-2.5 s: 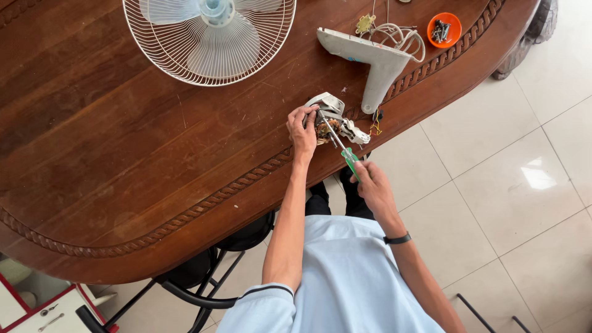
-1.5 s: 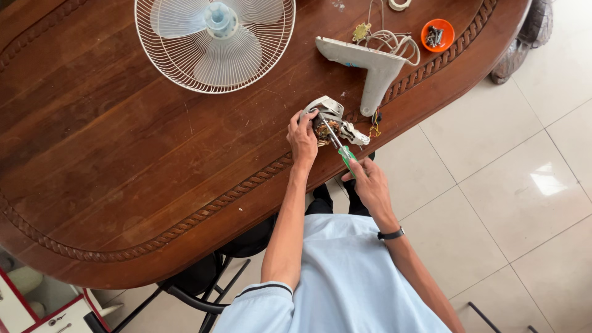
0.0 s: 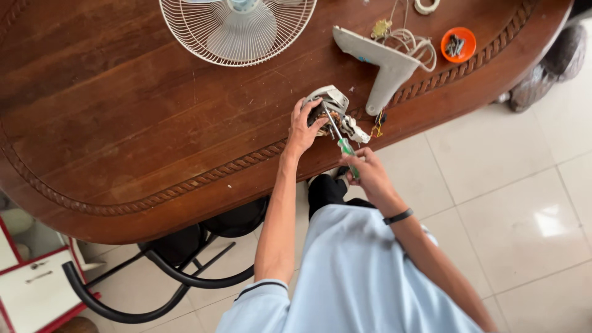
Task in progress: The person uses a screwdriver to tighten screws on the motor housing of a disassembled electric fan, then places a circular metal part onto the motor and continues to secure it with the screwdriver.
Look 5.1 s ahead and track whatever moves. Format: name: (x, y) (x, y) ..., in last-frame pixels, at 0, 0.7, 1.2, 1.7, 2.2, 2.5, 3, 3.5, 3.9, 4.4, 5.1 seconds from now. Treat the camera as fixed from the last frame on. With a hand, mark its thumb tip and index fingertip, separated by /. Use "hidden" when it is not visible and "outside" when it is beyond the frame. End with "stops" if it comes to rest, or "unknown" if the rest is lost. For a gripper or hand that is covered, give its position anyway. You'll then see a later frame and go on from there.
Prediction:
right hand: (348, 156)/(351, 159) (351, 152)/(344, 163) (354, 154)/(343, 166) (346, 159)/(347, 166) (344, 159)/(352, 162) (353, 156)/(339, 167) (352, 157)/(344, 165) (357, 155)/(352, 162) (346, 154)/(352, 158) (353, 147)/(350, 159) (343, 150)/(344, 155)

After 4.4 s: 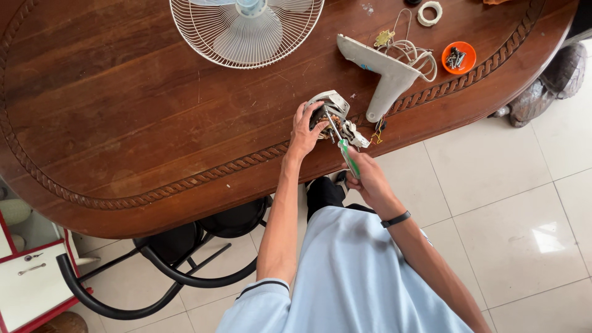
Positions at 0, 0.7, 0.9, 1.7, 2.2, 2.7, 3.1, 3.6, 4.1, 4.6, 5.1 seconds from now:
green-handled screwdriver: (343, 146) (341, 143) (340, 143) (336, 139) stops
right hand: (353, 149)/(350, 161) (344, 152)/(344, 157) (347, 151)/(342, 158) (344, 146)/(332, 156) (346, 144)/(344, 155) (342, 148)/(343, 162) (337, 153)/(353, 151) (336, 149)/(353, 148) (348, 135)/(342, 147) (337, 141)/(344, 147) (336, 144)/(346, 139)

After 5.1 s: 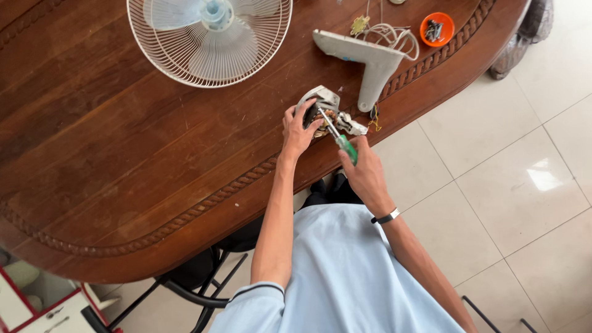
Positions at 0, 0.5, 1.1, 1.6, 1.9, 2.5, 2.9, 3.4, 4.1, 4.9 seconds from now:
green-handled screwdriver: (341, 142) (344, 141) (372, 129) (432, 77) (435, 62) (429, 67) (426, 70) stops
small metal screw: hidden hidden hidden hidden hidden hidden hidden hidden (441, 26) (372, 79)
left hand: (323, 123)/(314, 103) (327, 121)/(317, 102) (321, 124)/(313, 101) (410, 66)/(406, 54) (445, 53)/(442, 45) (445, 49)/(434, 39) (440, 37)/(432, 31) (438, 43)/(431, 36) (437, 36)/(437, 28) (368, 77)/(364, 82)
right hand: (341, 151)/(351, 144) (350, 143)/(352, 151) (379, 132)/(377, 138) (437, 80)/(440, 80) (441, 66)/(449, 61) (440, 55)/(448, 44) (445, 25)/(454, 21) (444, 25)/(448, 28) (449, 24)/(447, 27) (375, 81)/(377, 78)

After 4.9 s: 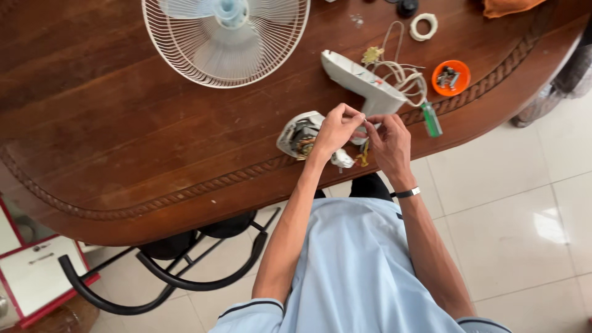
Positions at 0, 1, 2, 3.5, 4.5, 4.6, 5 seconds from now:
fan motor with white plastic housing: (304, 137) (303, 136) (304, 135) (292, 138) stops
small metal screw: (365, 119) (327, 149) (320, 142) hidden hidden hidden hidden
left hand: (362, 116)/(358, 118) (316, 155)/(318, 136) (314, 155)/(319, 135) (365, 110)/(364, 87) (431, 81)/(430, 65) (430, 81)/(430, 65) (429, 74)/(433, 59)
right hand: (366, 124)/(369, 121) (327, 152)/(330, 152) (321, 144)/(325, 146) (360, 108)/(364, 106) (437, 80)/(441, 73) stops

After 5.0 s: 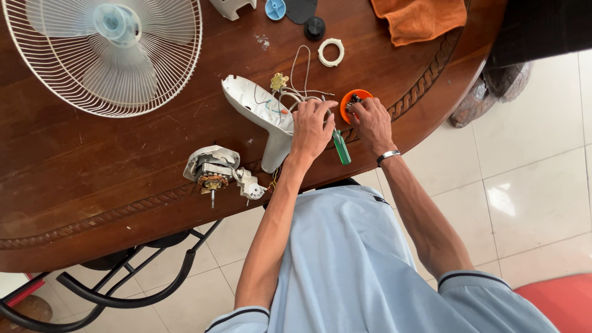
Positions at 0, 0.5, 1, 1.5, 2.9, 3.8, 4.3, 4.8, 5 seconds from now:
fan motor with white plastic housing: (214, 169) (214, 169) (214, 169) (214, 169) (214, 169) (212, 174) (207, 178) stops
small metal screw: hidden hidden hidden hidden (304, 133) (204, 180) (209, 183) (213, 183) (215, 182)
left hand: (333, 118)/(335, 104) (332, 120)/(333, 106) (332, 120)/(333, 106) (333, 122)/(335, 108) (299, 140)/(298, 134) (214, 196)/(207, 171) (211, 201)/(202, 178) stops
right hand: (352, 116)/(353, 111) (351, 114)/(354, 109) (351, 117)/(351, 109) (349, 114)/(351, 109) (315, 134)/(308, 136) (208, 181)/(209, 178) (213, 184)/(214, 181) stops

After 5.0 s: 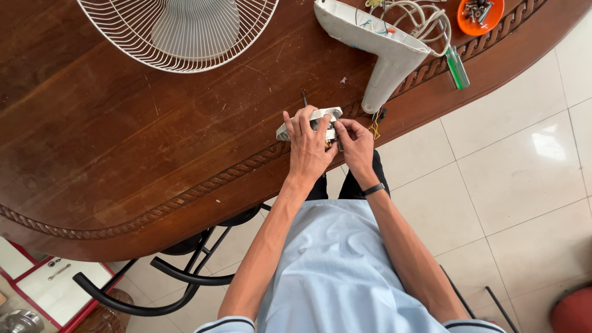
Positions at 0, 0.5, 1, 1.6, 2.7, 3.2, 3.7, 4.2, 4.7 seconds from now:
small metal screw: (334, 123) (333, 124) (335, 123) (334, 124) hidden (335, 142) (335, 146) (334, 153) (332, 147)
left hand: (337, 144)/(328, 116) (337, 144)/(331, 120) (338, 143)/(332, 122) (337, 141)/(331, 120) (337, 145)/(331, 123) (338, 149)/(330, 126) (340, 151)/(332, 132) (338, 159)/(331, 139) (333, 158)/(326, 134)
right hand: (337, 123)/(335, 123) (337, 123)/(333, 126) (339, 121)/(335, 124) (339, 125)/(333, 123) (338, 138)/(335, 126) (341, 139)/(350, 136) (339, 146)/(352, 142) (338, 153)/(349, 150) (334, 147)/(344, 141)

